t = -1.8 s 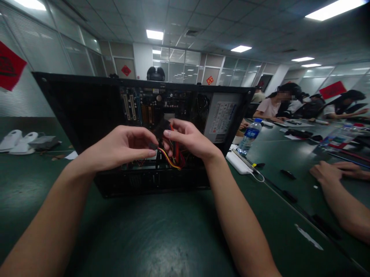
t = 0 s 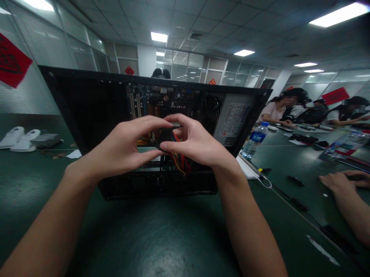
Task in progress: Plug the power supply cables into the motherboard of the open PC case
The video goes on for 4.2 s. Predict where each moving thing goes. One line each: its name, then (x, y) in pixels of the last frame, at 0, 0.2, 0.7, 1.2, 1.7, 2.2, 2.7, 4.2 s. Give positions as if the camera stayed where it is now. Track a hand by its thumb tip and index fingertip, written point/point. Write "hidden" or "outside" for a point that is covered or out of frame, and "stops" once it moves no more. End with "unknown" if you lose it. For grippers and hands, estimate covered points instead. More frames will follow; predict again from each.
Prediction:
multicolored power cable bundle with black connector: (175, 157) (176, 158) (172, 157) (169, 163) (171, 155) (168, 158) (168, 156) (168, 155)
left hand: (164, 153)/(173, 130) (165, 155)/(177, 135) (160, 155)/(173, 134) (152, 150)/(164, 128) (167, 148)/(167, 152) (166, 151)/(161, 161) (167, 150)/(164, 157) (167, 149)/(163, 156)
right hand: (161, 147)/(160, 125) (162, 151)/(160, 132) (159, 142)/(155, 132) (159, 148)/(146, 144) (176, 144)/(172, 141) (177, 149)/(172, 146) stops

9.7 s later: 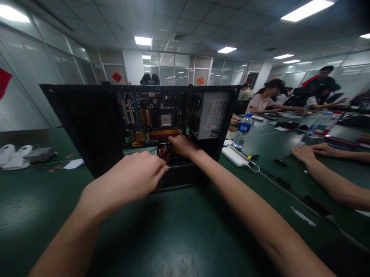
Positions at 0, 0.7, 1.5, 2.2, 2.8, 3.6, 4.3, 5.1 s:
multicolored power cable bundle with black connector: (165, 152) (163, 151) (165, 152) (165, 152) (168, 153) (171, 156) (162, 151) (174, 136)
left hand: (164, 172)/(159, 176) (161, 144)/(160, 148) (161, 146)/(161, 148) (160, 145)/(160, 150) (163, 155)/(170, 155) (149, 187)/(146, 188) (149, 177)/(147, 176) (153, 132)/(156, 134)
right hand: (173, 144)/(170, 143) (173, 145)/(170, 145) (173, 144)/(170, 146) (172, 144)/(172, 146) (162, 149)/(159, 150) (168, 179)/(174, 176) (156, 167)/(160, 168) (175, 113)/(169, 114)

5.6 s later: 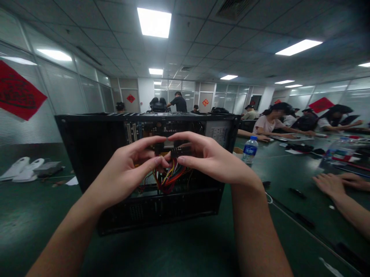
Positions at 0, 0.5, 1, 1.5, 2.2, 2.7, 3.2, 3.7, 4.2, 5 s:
multicolored power cable bundle with black connector: (172, 168) (170, 165) (170, 162) (175, 172) (167, 171) (171, 177) (172, 175) (171, 175) (167, 176) (166, 178)
left hand: (165, 160)/(166, 140) (165, 160)/(168, 144) (165, 155)/(165, 137) (164, 170)/(169, 144) (156, 179)/(163, 155) (161, 167)/(166, 151) (162, 163)/(170, 157) (164, 165)/(166, 162) (164, 169)/(167, 171) (162, 171)/(166, 170)
right hand: (176, 161)/(165, 142) (173, 158)/(167, 147) (167, 149)/(164, 137) (166, 161)/(158, 141) (169, 159)/(154, 148) (164, 165)/(159, 161) (169, 162)/(166, 162) (169, 165)/(166, 164) (175, 168)/(171, 167) (175, 170)/(172, 169)

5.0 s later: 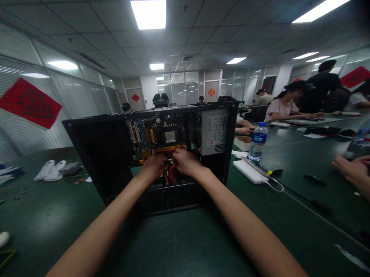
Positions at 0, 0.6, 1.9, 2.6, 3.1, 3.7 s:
left hand: (166, 164)/(169, 163) (166, 163)/(166, 161) (165, 163)/(164, 163) (163, 167)/(163, 171) stops

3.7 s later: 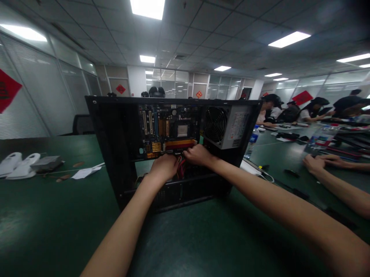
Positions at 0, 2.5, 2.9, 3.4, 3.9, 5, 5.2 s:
multicolored power cable bundle with black connector: (181, 165) (186, 162) (187, 164) (205, 155) (216, 160) (209, 173) (208, 170)
left hand: (178, 162)/(175, 167) (184, 160)/(182, 166) (187, 148)/(185, 149) (196, 155)/(196, 135) (201, 160)/(202, 138) (198, 174)/(198, 153) (198, 172)/(195, 152)
right hand: (187, 155)/(187, 155) (180, 175)/(180, 180) (180, 149)/(179, 161) (212, 118)/(186, 141) (227, 114)/(196, 150) (201, 124)/(183, 141) (194, 126)/(182, 144)

